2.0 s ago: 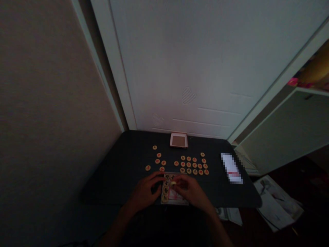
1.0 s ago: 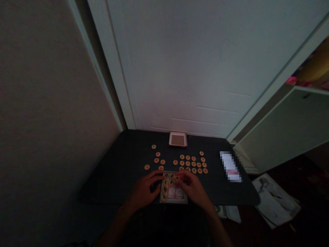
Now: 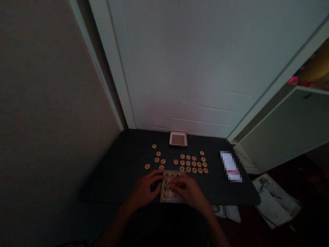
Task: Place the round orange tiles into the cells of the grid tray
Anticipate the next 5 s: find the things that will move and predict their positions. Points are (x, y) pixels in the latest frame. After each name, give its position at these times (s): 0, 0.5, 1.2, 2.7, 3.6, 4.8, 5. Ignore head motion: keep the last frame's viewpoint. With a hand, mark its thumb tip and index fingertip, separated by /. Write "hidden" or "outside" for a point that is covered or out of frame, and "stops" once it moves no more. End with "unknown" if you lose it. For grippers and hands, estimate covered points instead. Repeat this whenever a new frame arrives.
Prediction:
round orange tile: (172, 185) (172, 187) (174, 188) (177, 188) stops
right hand: (172, 188)/(169, 186) (174, 191)/(170, 187) (176, 189)/(176, 188) (181, 187)/(179, 186) (179, 192)/(179, 185) (196, 190)/(187, 170) (196, 190)/(188, 170)

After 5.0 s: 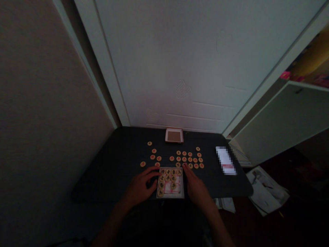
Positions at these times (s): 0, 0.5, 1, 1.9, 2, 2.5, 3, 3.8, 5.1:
round orange tile: (185, 165) (185, 169) (188, 175) (189, 177) (189, 176) (188, 174) (187, 174) stops
right hand: (192, 185)/(183, 166) (194, 188)/(184, 172) (190, 182)/(187, 175) (190, 182)/(186, 176) (191, 181)/(186, 173) (190, 179)/(187, 171) (188, 177)/(185, 170) (186, 177)/(184, 176) (184, 180)/(184, 172)

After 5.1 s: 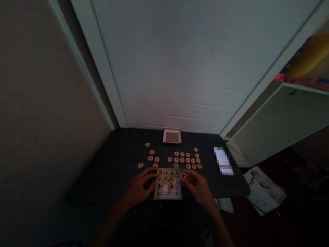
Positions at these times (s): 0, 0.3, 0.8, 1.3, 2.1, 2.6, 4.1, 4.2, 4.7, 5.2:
round orange tile: (183, 176) (184, 175) (184, 175) (181, 176) (174, 179) (172, 180) (178, 175) (182, 173) (174, 179) (167, 185)
right hand: (182, 180)/(181, 173) (182, 179)/(183, 173) (182, 179)/(182, 174) (182, 179)/(178, 177) (174, 182)/(171, 182) (172, 183)/(168, 183) (179, 177)/(179, 174) (181, 176)/(182, 173) (177, 180)/(175, 178) (168, 186)/(168, 186)

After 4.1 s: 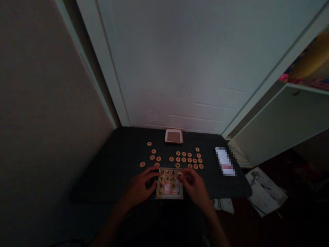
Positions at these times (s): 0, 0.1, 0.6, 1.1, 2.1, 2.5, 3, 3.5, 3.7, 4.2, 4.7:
round orange tile: (180, 174) (184, 172) (176, 178) (169, 184) (167, 184) stops
right hand: (181, 177)/(181, 174) (183, 176)/(184, 173) (179, 180)/(177, 177) (170, 186)/(170, 186) (167, 186)/(167, 186) (166, 186)/(165, 186) (167, 185)/(166, 185) (168, 194)/(165, 191) (169, 191)/(167, 191) (176, 183)/(175, 187) (176, 182)/(176, 186)

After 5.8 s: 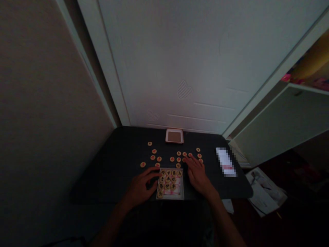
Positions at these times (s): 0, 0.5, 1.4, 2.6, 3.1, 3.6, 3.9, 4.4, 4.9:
round orange tile: (179, 153) (178, 153) (197, 145) (209, 163) (202, 177) (189, 175) (186, 175) (177, 174) (170, 175)
left hand: (156, 182)/(162, 176) (156, 182)/(162, 176) (156, 182)/(163, 177) (156, 182)/(163, 177) (157, 182)/(163, 176) (156, 182)/(162, 177) (156, 182)/(162, 177) (158, 179)/(162, 172) (173, 178)/(171, 174)
right hand: (190, 170)/(184, 159) (181, 162)/(176, 153) (199, 146)/(196, 144) (210, 166)/(208, 164) (204, 179)/(201, 175) (192, 180)/(187, 174) (188, 180)/(183, 175) (180, 184)/(175, 177) (173, 184)/(168, 172)

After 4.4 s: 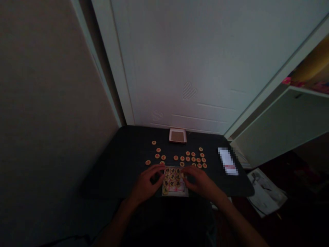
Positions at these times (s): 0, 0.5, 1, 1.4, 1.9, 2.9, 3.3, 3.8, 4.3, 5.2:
round orange tile: (182, 171) (176, 172) (181, 174) (184, 173) (184, 174) (183, 176) (183, 176) (180, 176) (184, 178) (184, 178)
left hand: (164, 176)/(168, 169) (179, 175)/(177, 171) (182, 174)/(184, 173) (186, 175)/(187, 175) (183, 175)/(183, 175) (185, 178)/(185, 178) (185, 175)/(187, 177) (184, 180)/(186, 178) (170, 173)/(171, 173) (167, 174)/(167, 178)
right hand: (185, 181)/(180, 174) (179, 180)/(174, 169) (182, 181)/(179, 173) (185, 180)/(183, 171) (184, 180)/(181, 171) (185, 201)/(187, 171) (185, 201)/(187, 171) (185, 200)/(187, 170) (186, 199)/(184, 179) (201, 149)/(200, 146)

